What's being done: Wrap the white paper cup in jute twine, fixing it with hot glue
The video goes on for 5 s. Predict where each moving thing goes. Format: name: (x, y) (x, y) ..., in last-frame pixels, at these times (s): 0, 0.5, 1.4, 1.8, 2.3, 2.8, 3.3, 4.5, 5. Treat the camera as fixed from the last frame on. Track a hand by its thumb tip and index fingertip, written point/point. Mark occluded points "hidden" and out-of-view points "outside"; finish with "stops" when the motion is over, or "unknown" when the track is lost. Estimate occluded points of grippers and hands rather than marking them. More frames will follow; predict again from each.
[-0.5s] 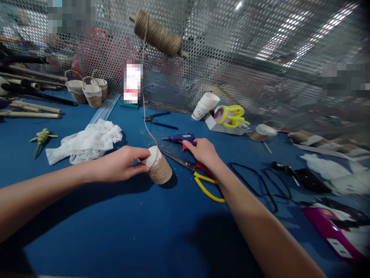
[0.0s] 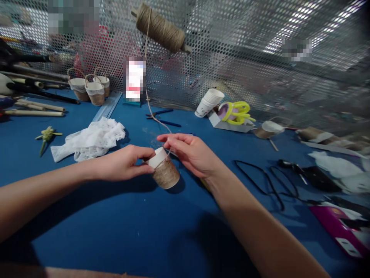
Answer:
twine-wrapped white paper cup: (164, 169) (165, 171) (166, 174) (164, 169) (159, 168) (158, 167) (160, 167) (149, 161) (149, 161)
jute twine strand: (151, 113) (163, 110) (162, 114) (160, 113) (155, 112) (154, 112) (147, 104) stops
left hand: (154, 169)/(151, 171) (157, 172)/(155, 173) (156, 175)/(156, 176) (155, 179)/(153, 174) (163, 176)/(158, 173) (159, 170)/(157, 171) (156, 164)/(156, 165) (115, 112)/(112, 108) (115, 106)/(112, 105)
right hand: (166, 139)/(161, 142) (179, 147)/(178, 152) (170, 152)/(171, 158) (171, 151)/(173, 158) (161, 159)/(164, 162) (159, 161)/(162, 164) (160, 164)/(167, 149) (182, 144)/(186, 152) (210, 178)/(202, 169)

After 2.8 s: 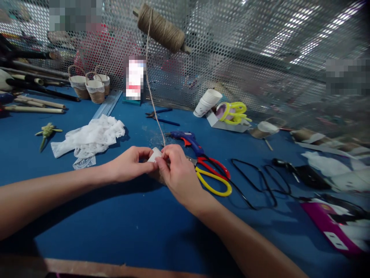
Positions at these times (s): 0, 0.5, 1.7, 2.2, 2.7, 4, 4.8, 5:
twine-wrapped white paper cup: (158, 164) (159, 164) (149, 158) stops
red and yellow handled scissors: (198, 165) (198, 165) (198, 165) (198, 165) (198, 165) (230, 193) (212, 195) (216, 197)
long translucent glue stick: hidden hidden hidden (111, 106) hidden (160, 152) (168, 158) (166, 165)
jute twine strand: (154, 110) (148, 102) stops
left hand: (158, 166)/(157, 167) (156, 160)/(156, 161) (115, 110)/(112, 107) (115, 104)/(113, 103) unknown
right hand: (159, 157)/(162, 161) (159, 161)/(166, 147) (182, 142)/(185, 150) (208, 175)/(200, 167) (219, 157)/(215, 157) (224, 203)/(206, 187) (198, 202)/(190, 189) (207, 202)/(190, 193)

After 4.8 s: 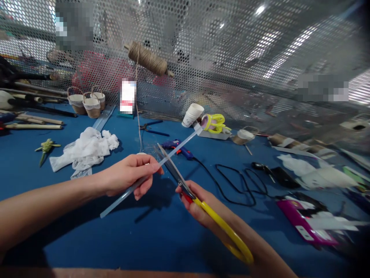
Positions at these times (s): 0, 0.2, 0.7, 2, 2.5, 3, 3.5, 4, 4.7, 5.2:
red and yellow handled scissors: (191, 196) (193, 198) (187, 206) (186, 210) (186, 210) (189, 211) (194, 187) (191, 184) (193, 189) (193, 189)
long translucent glue stick: (155, 167) (153, 173) (140, 184) (134, 196) (133, 196) (112, 218) (108, 189) (101, 129) (170, 147) (187, 144)
short translucent glue stick piece: hidden hidden hidden hidden hidden (158, 162) (133, 125) (112, 114) (115, 125) (115, 125)
left hand: (160, 164)/(160, 174) (159, 163)/(159, 170) (158, 169)/(174, 153) (155, 187)/(174, 162) (155, 186)/(174, 161) (155, 186)/(172, 163) (136, 146)/(147, 125) (103, 124)/(116, 120) (166, 126)/(166, 115) (189, 223)/(187, 216)
right hand: (181, 203)/(176, 193) (187, 203)/(177, 197) (184, 210)/(170, 207) (180, 214)/(171, 215) (179, 212)/(170, 214) (181, 218)/(174, 213) (200, 196)/(193, 180) (190, 186)/(188, 176) (169, 154)/(165, 159) (187, 151)/(188, 149)

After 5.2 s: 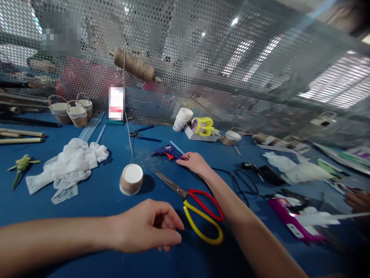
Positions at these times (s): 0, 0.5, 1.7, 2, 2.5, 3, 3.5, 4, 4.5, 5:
twine-wrapped white paper cup: (132, 179) (132, 179) (132, 179) (132, 179) (132, 179) (132, 179) (132, 179) (132, 179) (135, 177) (145, 193)
blue hot glue gun: (169, 151) (165, 147) (177, 156) (180, 156) (180, 157) (181, 156) (174, 152) (201, 155) (180, 159) (171, 166)
long translucent glue stick: (178, 149) (191, 150) (247, 157) (244, 159) (235, 162) (237, 165) (219, 156) (255, 178) (229, 182) (220, 189)
left hand: (184, 241)/(182, 233) (185, 162)/(181, 159) (192, 175)/(191, 171) (194, 177)/(191, 173) (194, 178)/(191, 171) (193, 177)/(191, 170) (189, 172)/(188, 165) (177, 220)/(174, 200) (134, 191)/(129, 173) (140, 201)/(138, 167)
right hand: (179, 156)/(180, 154) (178, 165)/(183, 165) (219, 152)/(220, 151) (215, 153)/(215, 156) (217, 152)/(212, 160) (210, 154)/(212, 160) (187, 164)/(183, 156) (186, 159)/(184, 157) (164, 166)/(165, 163) (157, 175)/(157, 172)

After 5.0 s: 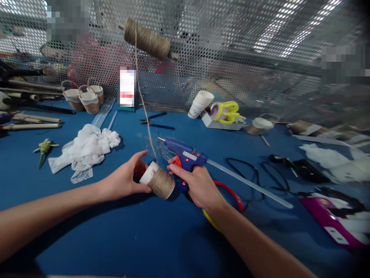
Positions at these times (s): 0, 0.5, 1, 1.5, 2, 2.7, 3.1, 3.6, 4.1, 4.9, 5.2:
twine-wrapped white paper cup: (158, 181) (159, 185) (156, 162) (155, 165) stops
blue hot glue gun: (187, 155) (195, 157) (214, 165) (197, 171) (196, 174) (195, 174) (196, 172) (195, 171) (189, 172) stops
long translucent glue stick: (249, 183) (266, 184) (291, 179) (262, 182) (261, 188) (258, 189) (259, 188) (270, 190) (279, 196) (276, 194) (275, 192)
left hand: (152, 188)/(151, 155) (156, 194)/(154, 162) (153, 171)/(155, 167) (149, 170)/(152, 168) (149, 170)/(151, 168) (148, 169)/(150, 165) (147, 170)/(151, 165) (148, 172)/(150, 167) stops
right hand: (171, 164)/(171, 161) (176, 166)/(176, 162) (189, 174)/(190, 175) (180, 181)/(177, 178) (179, 184)/(183, 180) (182, 179)/(183, 179) (186, 177)/(185, 177) (195, 182)/(179, 179) (178, 176)/(177, 175) (184, 180)/(176, 177) (188, 181)/(176, 179)

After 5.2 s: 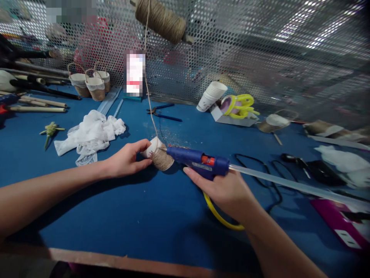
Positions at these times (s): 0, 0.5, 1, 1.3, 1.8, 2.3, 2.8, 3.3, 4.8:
blue hot glue gun: (200, 162) (201, 162) (200, 164) (199, 165) (196, 168) (202, 159) (203, 159) (203, 158) (207, 129)
long translucent glue stick: (296, 187) (295, 183) (293, 188) (293, 191) (290, 196) (294, 176) (296, 175) (297, 172) (254, 126)

